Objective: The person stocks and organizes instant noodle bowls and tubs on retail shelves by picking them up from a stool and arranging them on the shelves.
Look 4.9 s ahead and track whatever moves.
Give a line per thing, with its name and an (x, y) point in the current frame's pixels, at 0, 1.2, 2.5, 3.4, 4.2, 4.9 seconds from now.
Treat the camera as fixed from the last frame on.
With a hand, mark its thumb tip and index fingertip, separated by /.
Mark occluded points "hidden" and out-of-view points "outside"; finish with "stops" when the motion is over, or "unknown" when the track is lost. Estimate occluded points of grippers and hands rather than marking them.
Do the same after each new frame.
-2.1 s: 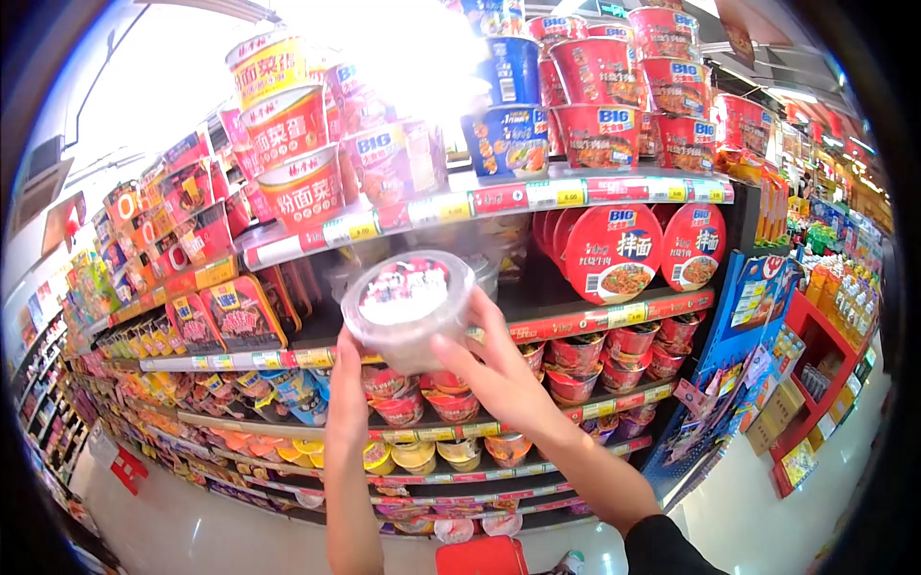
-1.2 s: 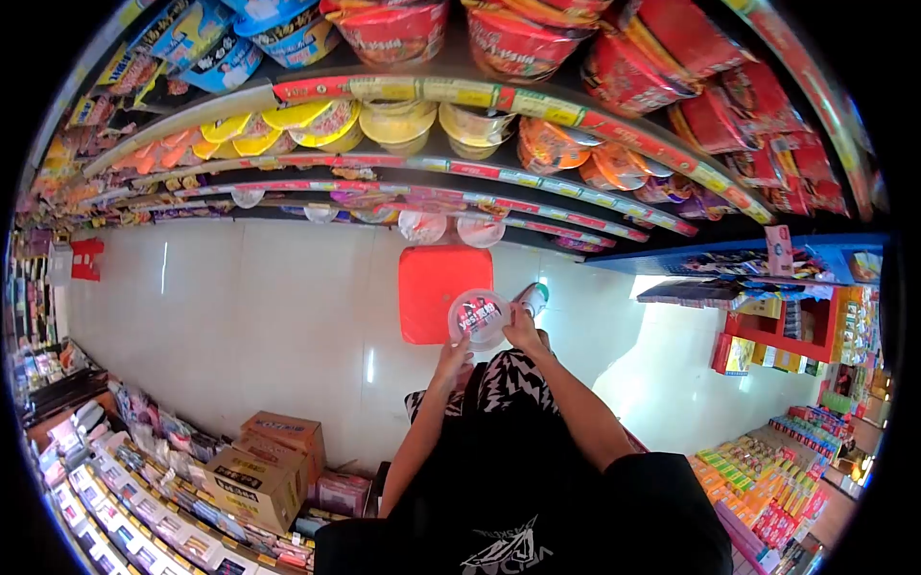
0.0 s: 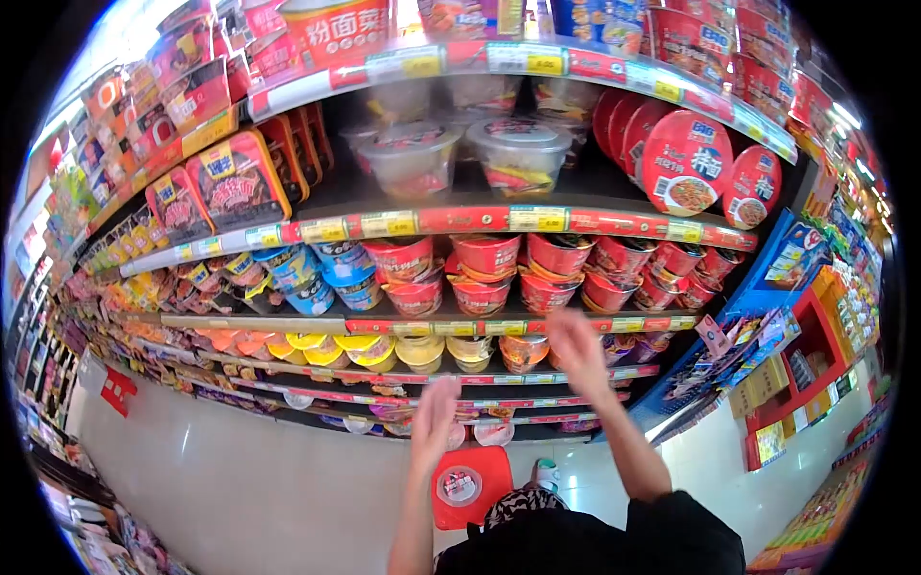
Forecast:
clear plastic noodle tub: (518, 155) (723, 418) (768, 443) (559, 484) (502, 485) (493, 477)
left hand: (451, 400)/(447, 379) (703, 423)/(680, 366) (769, 449)/(753, 404) (544, 483)/(538, 476) (496, 485)/(479, 484) (467, 490)/(452, 486)
right hand: (555, 334)/(551, 321) (690, 477)/(772, 445) (739, 475)/(789, 466) (569, 499)/(571, 489) (522, 491)/(522, 483) (518, 474)/(530, 467)

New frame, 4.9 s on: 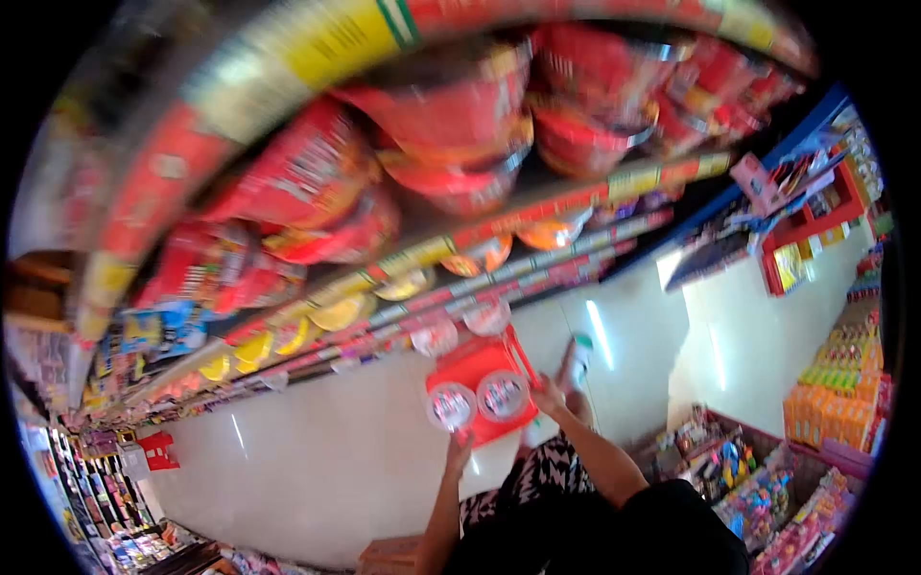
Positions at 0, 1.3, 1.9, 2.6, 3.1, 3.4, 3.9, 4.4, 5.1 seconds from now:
clear plastic noodle tub: hidden hidden (689, 551) (591, 524) (529, 448) (510, 433) (452, 418) stops
left hand: (473, 431)/(457, 423) (48, 467)/(30, 307) (679, 573)/(703, 514) (581, 524)/(584, 474) (503, 460)/(485, 432) (489, 448)/(485, 435) (443, 429)/(433, 421) (435, 469)/(422, 458) unknown

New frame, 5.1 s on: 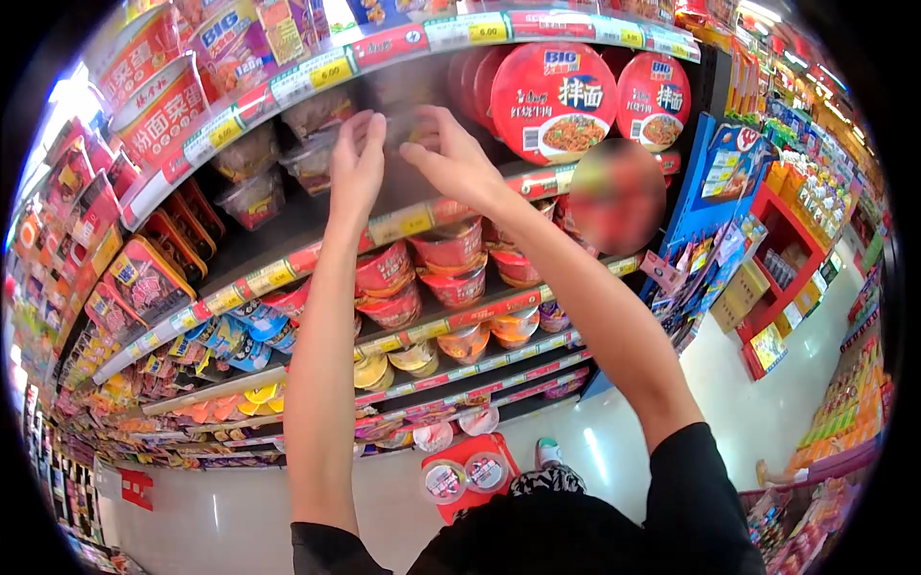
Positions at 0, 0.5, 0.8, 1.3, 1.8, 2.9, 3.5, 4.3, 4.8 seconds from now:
clear plastic noodle tub: (403, 89) (397, 101) (387, 97) (390, 141) (503, 459) (491, 469) stops
left hand: (377, 117)/(371, 113) (370, 70)/(362, 73) (363, 69)/(373, 72) (325, 167)/(332, 153) (490, 483)/(485, 472) (477, 492)/(464, 481) (471, 487)/(465, 488) (297, 309)/(301, 284) (309, 127)/(298, 119)
right hand: (406, 149)/(424, 112) (398, 94)/(426, 63) (389, 95)/(433, 62) (408, 190)/(460, 137) (529, 464)/(531, 454) (497, 476)/(516, 460) (499, 478)/(511, 469) (450, 331)/(438, 300) (342, 114)/(354, 81)

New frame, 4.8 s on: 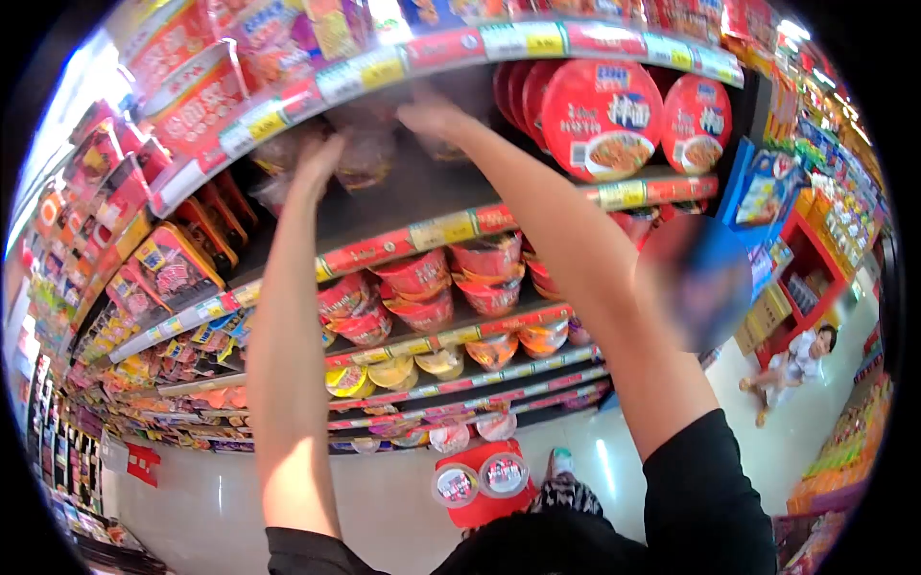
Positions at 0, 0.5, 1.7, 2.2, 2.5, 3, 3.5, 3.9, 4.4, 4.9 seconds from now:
clear plastic noodle tub: (363, 118) (395, 133) (449, 482) stops
clear plastic noodle tub: (446, 141) (446, 141) (446, 141) (446, 141) (446, 141) (442, 133) (448, 114) (447, 130) (442, 124) (404, 185)
left hand: (352, 124)/(340, 115) (336, 139)/(346, 134) (439, 490)/(425, 490) (435, 489)/(420, 494) (415, 468)/(393, 462) (421, 160)/(401, 146) (423, 138)/(409, 145) (427, 128)/(401, 130) (420, 134)/(411, 136) (355, 230)/(361, 209)
right hand: (387, 114)/(400, 80) (430, 135)/(427, 105) (475, 482)/(473, 472) (473, 487)/(471, 477) (502, 447)/(496, 429) (443, 148)/(440, 115) (451, 147)/(467, 134) (447, 130)/(471, 102) (450, 144)/(485, 102) (441, 206)/(472, 133)

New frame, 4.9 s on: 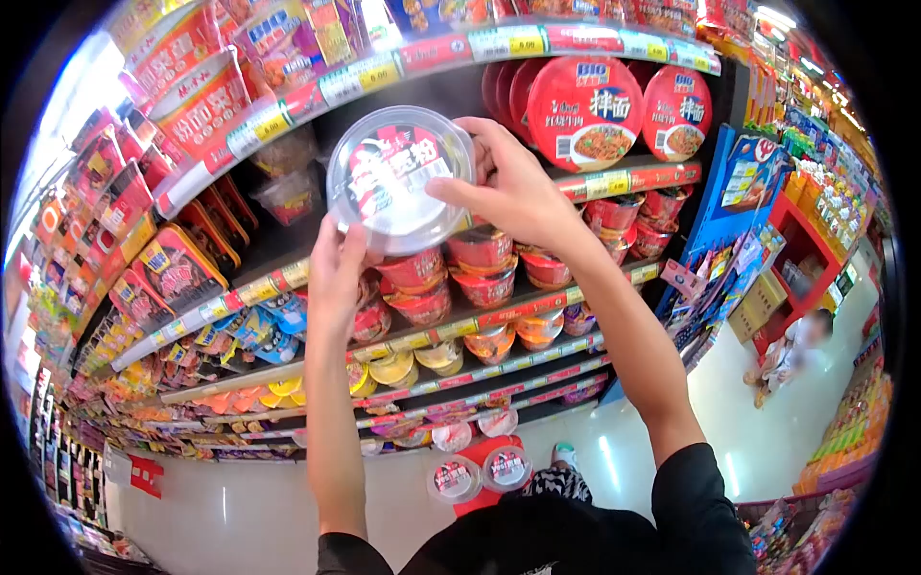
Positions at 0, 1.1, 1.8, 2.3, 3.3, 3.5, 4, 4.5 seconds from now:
clear plastic noodle tub: (401, 178) (504, 465) stops
clear plastic noodle tub: (355, 163) (355, 163) (355, 163) (355, 163) (356, 165) (353, 164) (354, 157) (356, 144)
left hand: (359, 217)/(362, 201) (504, 481)/(506, 488) (506, 491)/(509, 492) (467, 451)/(479, 445) (362, 187)/(326, 154) (359, 186)/(326, 156) (357, 187)/(327, 154) (331, 189)/(332, 163)
right hand: (436, 193)/(462, 128) (516, 461)/(506, 441) (525, 469)/(530, 447) (525, 447)/(528, 428) (385, 189)/(378, 142) (387, 185)/(378, 139) (386, 181)/(374, 139) (362, 166)/(393, 140)

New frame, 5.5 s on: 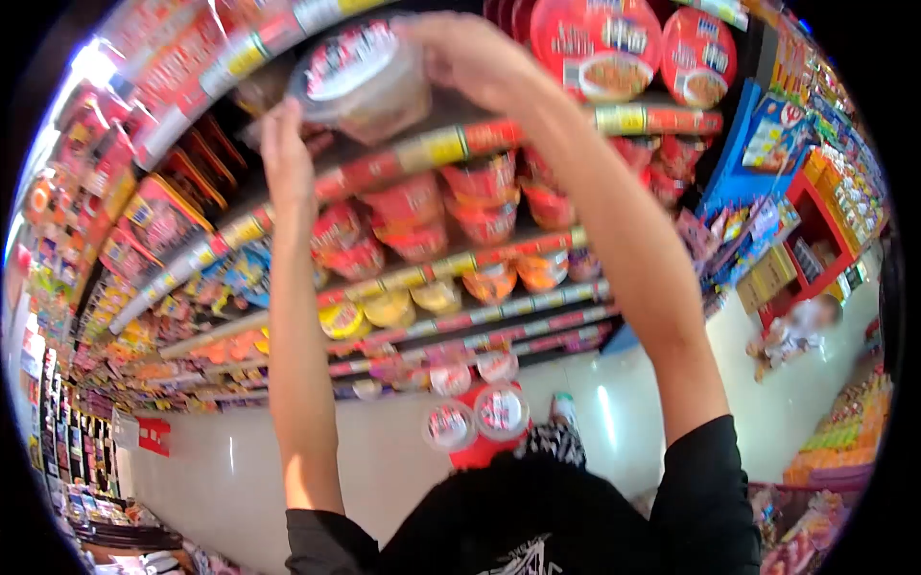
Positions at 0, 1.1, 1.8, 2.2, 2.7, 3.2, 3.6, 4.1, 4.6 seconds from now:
clear plastic noodle tub: (363, 79) (441, 419) (445, 422) (434, 421) stops
clear plastic noodle tub: (265, 88) (265, 88) (265, 88) (265, 88) (271, 92) (274, 92) (303, 110) (458, 299) (518, 399)
left hand: (289, 103)/(303, 102) (432, 439)/(424, 434) (435, 440)/(418, 435) (373, 401)/(351, 399) (251, 110)/(217, 110) (252, 101)/(241, 90) (308, 141)/(257, 111) (500, 394)/(431, 343) (517, 432)/(510, 418)
right hand: (397, 35)/(391, 38) (457, 428)/(460, 406) (462, 428)/(466, 405) (433, 338)/(432, 314) (304, 81)/(299, 39) (289, 85)/(286, 56) (324, 118)/(320, 75) (509, 352)/(550, 281) (544, 412)/(549, 387)

